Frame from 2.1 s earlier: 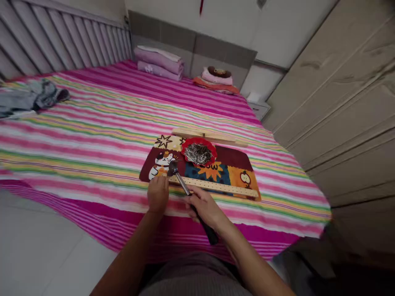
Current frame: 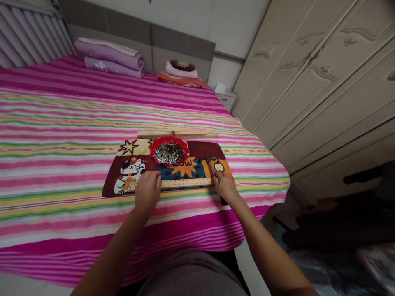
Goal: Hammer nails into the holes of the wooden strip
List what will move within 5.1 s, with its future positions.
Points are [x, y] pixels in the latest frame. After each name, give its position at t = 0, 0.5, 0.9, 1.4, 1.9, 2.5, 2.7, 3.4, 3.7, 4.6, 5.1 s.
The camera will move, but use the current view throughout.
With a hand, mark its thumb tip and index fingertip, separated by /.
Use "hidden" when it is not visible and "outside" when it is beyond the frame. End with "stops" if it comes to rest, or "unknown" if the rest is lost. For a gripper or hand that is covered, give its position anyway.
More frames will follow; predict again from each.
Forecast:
small metal nail: hidden hidden hidden hidden [165, 164] [163, 195] [161, 203] [132, 194] [132, 194] [145, 207] [144, 184]
left hand: [159, 175]/[161, 174] [162, 158]/[163, 159] [162, 157]/[163, 159] [159, 154]/[159, 154] [169, 163]/[165, 162] [161, 198]/[163, 193] [159, 209]/[159, 201] [132, 197]/[129, 192] [133, 198]/[130, 194] [147, 212]/[143, 198] [126, 199]/[121, 191]
right hand: [215, 176]/[214, 172] [215, 176]/[213, 175] [215, 176]/[214, 175] [216, 176]/[214, 175] [215, 176]/[214, 175] [216, 176]/[214, 175] [216, 176]/[214, 175] [215, 176]/[215, 175] [215, 177]/[215, 174] [149, 208]/[145, 214] [145, 182]/[143, 186]

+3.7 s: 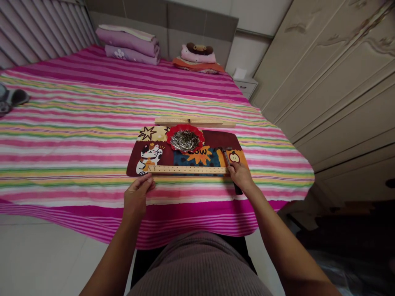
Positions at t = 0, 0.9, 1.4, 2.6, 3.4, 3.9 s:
small metal nail: [152, 175] [163, 187] [161, 167] [159, 168] stops
left hand: [153, 178]/[150, 175] [164, 191]/[161, 179] [147, 179]/[142, 171] [152, 177]/[152, 177] [158, 171]/[159, 169] [158, 170]/[160, 169]
right hand: [230, 166]/[230, 164] [166, 188]/[163, 194] [163, 165]/[161, 168] [161, 167]/[158, 170] [159, 168]/[157, 170] [225, 167]/[227, 162]

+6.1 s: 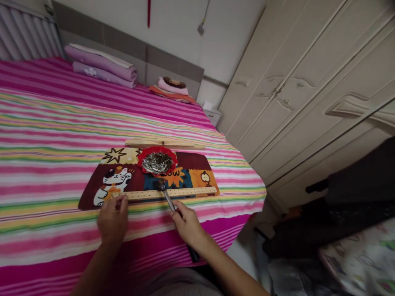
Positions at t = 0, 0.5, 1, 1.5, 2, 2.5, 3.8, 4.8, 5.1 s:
claw hammer with black handle: [175, 213] [205, 181] stops
small metal nail: hidden hidden hidden hidden hidden hidden hidden [150, 219] [142, 199]
left hand: [125, 197]/[125, 198] [125, 198]/[125, 198] [124, 204]/[122, 203] [125, 218]/[128, 217] [127, 218]/[129, 216] [127, 218]/[130, 216] [160, 164]/[160, 166] [149, 221]/[150, 224] [135, 214]/[134, 211]
right hand: [172, 212]/[166, 206] [205, 183]/[203, 175] [188, 185]/[186, 181] [181, 198]/[178, 190] [189, 217]/[183, 210] [196, 219]/[191, 214] [202, 226]/[196, 223] [153, 219]/[148, 220] [144, 200]/[142, 204]

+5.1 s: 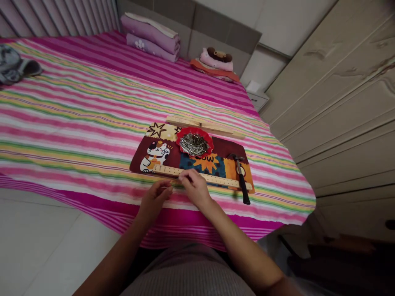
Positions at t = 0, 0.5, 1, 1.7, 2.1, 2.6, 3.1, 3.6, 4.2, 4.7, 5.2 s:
claw hammer with black handle: [241, 177] [241, 177] [241, 177] [242, 175] [246, 172] [194, 190] [190, 194] [194, 190] [237, 174] stops
small metal nail: [180, 175] [173, 169] [169, 169] stops
left hand: [172, 187]/[170, 183] [162, 179]/[162, 177] [169, 173]/[170, 171] [169, 171]/[170, 172] [169, 171]/[169, 172] [169, 171]/[170, 172] [169, 172]/[170, 173] [169, 171]/[169, 171] [169, 171]/[169, 170] [168, 178]/[168, 172] [168, 188]/[169, 183]
right hand: [181, 176]/[178, 179] [175, 167]/[172, 170] [171, 167]/[170, 172] [238, 179]/[239, 172] [243, 173]/[240, 169] [192, 191]/[185, 184] [187, 194]/[181, 187] [193, 192]/[187, 182] [237, 176]/[237, 166] [214, 165]/[210, 163] [200, 152]/[198, 153]

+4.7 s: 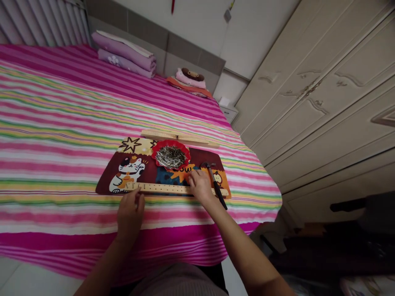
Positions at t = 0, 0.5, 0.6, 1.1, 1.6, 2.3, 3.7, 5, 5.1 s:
small metal nail: hidden hidden hidden [185, 164] [161, 205] [157, 189] [150, 186] stops
left hand: [143, 196]/[143, 189] [143, 207]/[145, 202] [143, 208]/[145, 202] [143, 207]/[146, 202] [156, 210]/[158, 207] [148, 205]/[148, 201] [150, 190]/[151, 187] stops
right hand: [191, 177]/[188, 175] [178, 165]/[176, 166] [178, 165]/[177, 166] [185, 164]/[183, 165] [165, 204]/[163, 208] [158, 189]/[156, 191] [152, 186]/[149, 188] [217, 183]/[215, 177] unknown

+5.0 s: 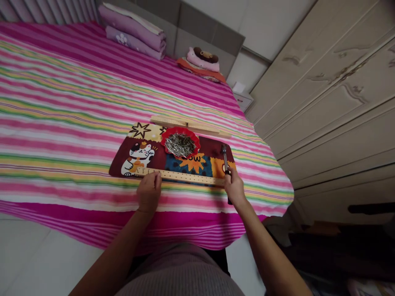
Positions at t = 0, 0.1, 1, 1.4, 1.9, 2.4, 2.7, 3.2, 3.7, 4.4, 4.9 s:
claw hammer with black handle: [227, 171] [224, 172] [180, 194] [180, 193] [208, 191] [225, 171] stops
left hand: [159, 174]/[160, 174] [159, 174]/[159, 174] [159, 175]/[160, 175] [159, 175]/[159, 174] [159, 175]/[159, 173] [160, 178]/[160, 172] [156, 186]/[157, 179] [158, 192]/[160, 188] stops

